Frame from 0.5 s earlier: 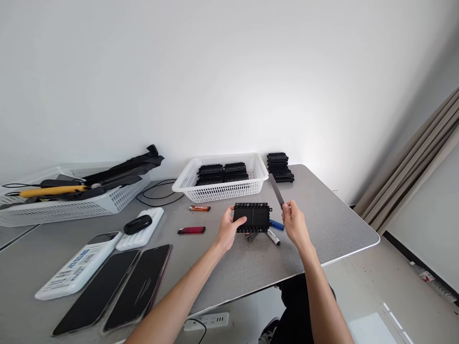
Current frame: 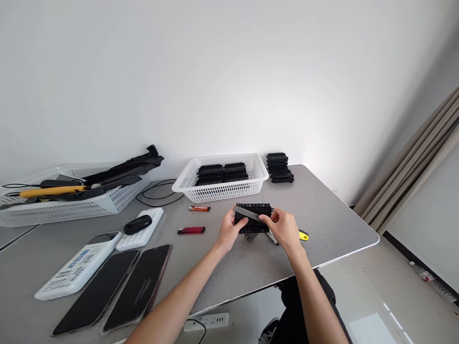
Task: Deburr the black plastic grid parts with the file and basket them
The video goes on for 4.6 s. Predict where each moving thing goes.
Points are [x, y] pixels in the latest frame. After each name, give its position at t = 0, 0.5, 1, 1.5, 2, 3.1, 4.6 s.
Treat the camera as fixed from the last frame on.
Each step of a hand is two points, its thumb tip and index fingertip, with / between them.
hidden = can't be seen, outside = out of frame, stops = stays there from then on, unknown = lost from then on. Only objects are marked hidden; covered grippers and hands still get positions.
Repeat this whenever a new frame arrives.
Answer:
metal file with yellow-black handle: [271, 222] [284, 216] [286, 216] [288, 217] [289, 217] [276, 221] [284, 215]
right hand: [262, 215]/[274, 225] [273, 209]/[286, 221] [276, 208]/[289, 220] [277, 209]/[291, 220] [279, 209]/[293, 220] [268, 214]/[282, 223] [273, 213]/[276, 217]

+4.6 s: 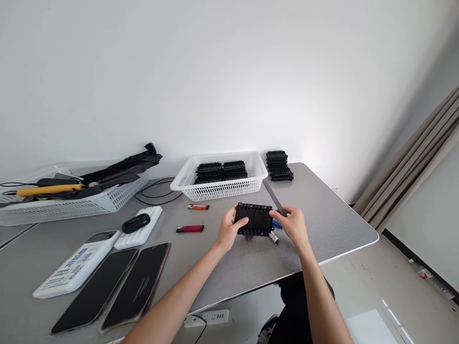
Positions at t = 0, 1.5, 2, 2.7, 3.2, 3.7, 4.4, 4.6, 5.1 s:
black plastic grid part: [254, 219] [251, 222] [252, 222] [248, 216] [256, 214] [260, 228] [245, 221] stops
metal file with yellow-black handle: [283, 213] [274, 215] [280, 214] [280, 216] [285, 212] [283, 211] [257, 226] [259, 227] [259, 224]
left hand: [251, 217]/[247, 208] [247, 212]/[245, 208] [247, 211]/[244, 208] [240, 207]/[237, 206] [249, 216]/[247, 205] [254, 219]/[254, 208] [242, 212]/[237, 210] stops
right hand: [272, 211]/[275, 216] [273, 215]/[268, 215] [273, 208]/[271, 214] [270, 209]/[271, 214] [274, 208]/[275, 201] [274, 208]/[273, 205] [255, 221]/[254, 233] [254, 221]/[254, 233] [257, 218]/[255, 230]

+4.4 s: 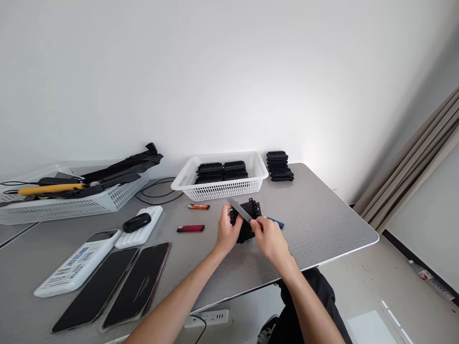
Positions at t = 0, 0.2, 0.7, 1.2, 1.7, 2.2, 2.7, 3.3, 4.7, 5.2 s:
black plastic grid part: [245, 221] [245, 221] [244, 220] [244, 220] [244, 220] [244, 221] [244, 214] [244, 216] [249, 203] [251, 206]
metal file with yellow-black handle: [257, 226] [260, 227] [259, 224] [260, 224] [267, 223] [261, 226] [275, 220] stops
left hand: [242, 212]/[237, 210] [243, 212]/[238, 210] [241, 211]/[236, 209] [240, 211]/[235, 210] [239, 210]/[233, 209] [238, 210]/[233, 209] [239, 208]/[233, 207] [237, 207]/[235, 205] [242, 212]/[242, 203] [244, 211]/[243, 202]
right hand: [255, 221]/[255, 233] [255, 221]/[254, 233] [257, 218]/[256, 230] [258, 218]/[257, 230] [263, 216]/[262, 227] [258, 218]/[258, 231] [266, 210]/[264, 215] [262, 216]/[265, 207] [271, 212]/[277, 225] [266, 217]/[275, 227]

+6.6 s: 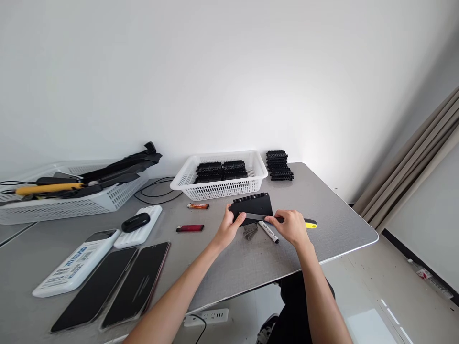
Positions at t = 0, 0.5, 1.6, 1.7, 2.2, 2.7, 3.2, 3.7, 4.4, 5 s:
black plastic grid part: [251, 207] [245, 206] [244, 209] [245, 210] [246, 210] [254, 214] [257, 203] [254, 207] [240, 218] [239, 219]
metal file with yellow-black handle: [280, 220] [285, 217] [296, 218] [296, 218] [294, 212] [282, 211] [274, 218] [272, 220] stops
left hand: [245, 212]/[240, 206] [244, 210]/[236, 204] [241, 211]/[235, 206] [241, 211]/[235, 206] [242, 211]/[237, 205] [246, 214]/[244, 210] [249, 220]/[247, 213] [258, 229]/[256, 218] [246, 217]/[228, 213] [244, 218]/[225, 214]
right hand: [266, 217]/[277, 224] [274, 214]/[284, 223] [284, 214]/[296, 225] [284, 214]/[296, 225] [285, 210]/[295, 221] [266, 212]/[278, 217] [262, 214]/[263, 204] [258, 219]/[254, 210] [265, 214]/[267, 229] [259, 219]/[269, 228]

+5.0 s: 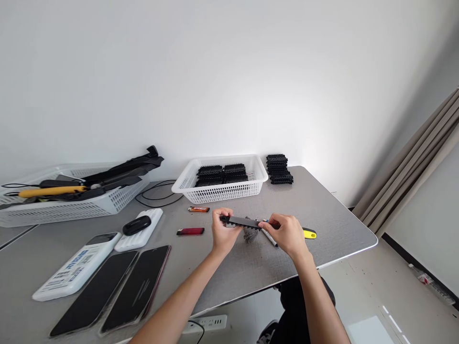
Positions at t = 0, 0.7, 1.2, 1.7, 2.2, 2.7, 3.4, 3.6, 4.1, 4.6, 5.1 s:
black plastic grid part: [240, 223] [241, 223] [241, 223] [243, 224] [247, 227] [248, 227] [251, 219] [249, 217] [248, 215] [250, 219] [250, 220]
metal file with yellow-black handle: [271, 226] [272, 226] [273, 227] [275, 222] [272, 222] [270, 225] [276, 221] [276, 217] [286, 220] [283, 226] [283, 226]
left hand: [244, 221]/[226, 217] [245, 220]/[223, 217] [243, 221]/[221, 218] [245, 223]/[225, 221] [251, 225]/[234, 225] [245, 224]/[232, 230] [249, 216]/[244, 206] [247, 216]/[240, 209] [245, 216]/[238, 214] [247, 219]/[243, 217] [247, 220]/[242, 218]
right hand: [260, 223]/[270, 232] [262, 221]/[272, 231] [264, 221]/[274, 230] [263, 223]/[270, 227] [256, 225]/[266, 228] [262, 222]/[264, 217] [264, 220]/[267, 209] [269, 214]/[271, 216] [277, 209]/[287, 230] [266, 219]/[281, 233] [268, 219]/[283, 234]

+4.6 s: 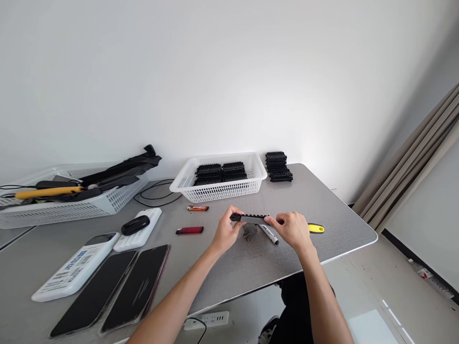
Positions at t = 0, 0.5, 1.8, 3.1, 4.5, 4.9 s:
black plastic grid part: [249, 218] [249, 218] [246, 217] [239, 208] [234, 209] [230, 209]
metal file with yellow-black handle: [282, 224] [282, 224] [291, 224] [293, 227] [292, 232] [292, 232]
left hand: [246, 218]/[242, 216] [246, 218]/[241, 216] [244, 218]/[238, 215] [232, 215]/[230, 216] [213, 204]/[242, 201] [212, 203]/[237, 200]
right hand: [265, 217]/[280, 231] [267, 217]/[282, 231] [278, 217]/[295, 230] [283, 216]/[283, 215] [246, 219]/[251, 218] [250, 210]/[250, 215]

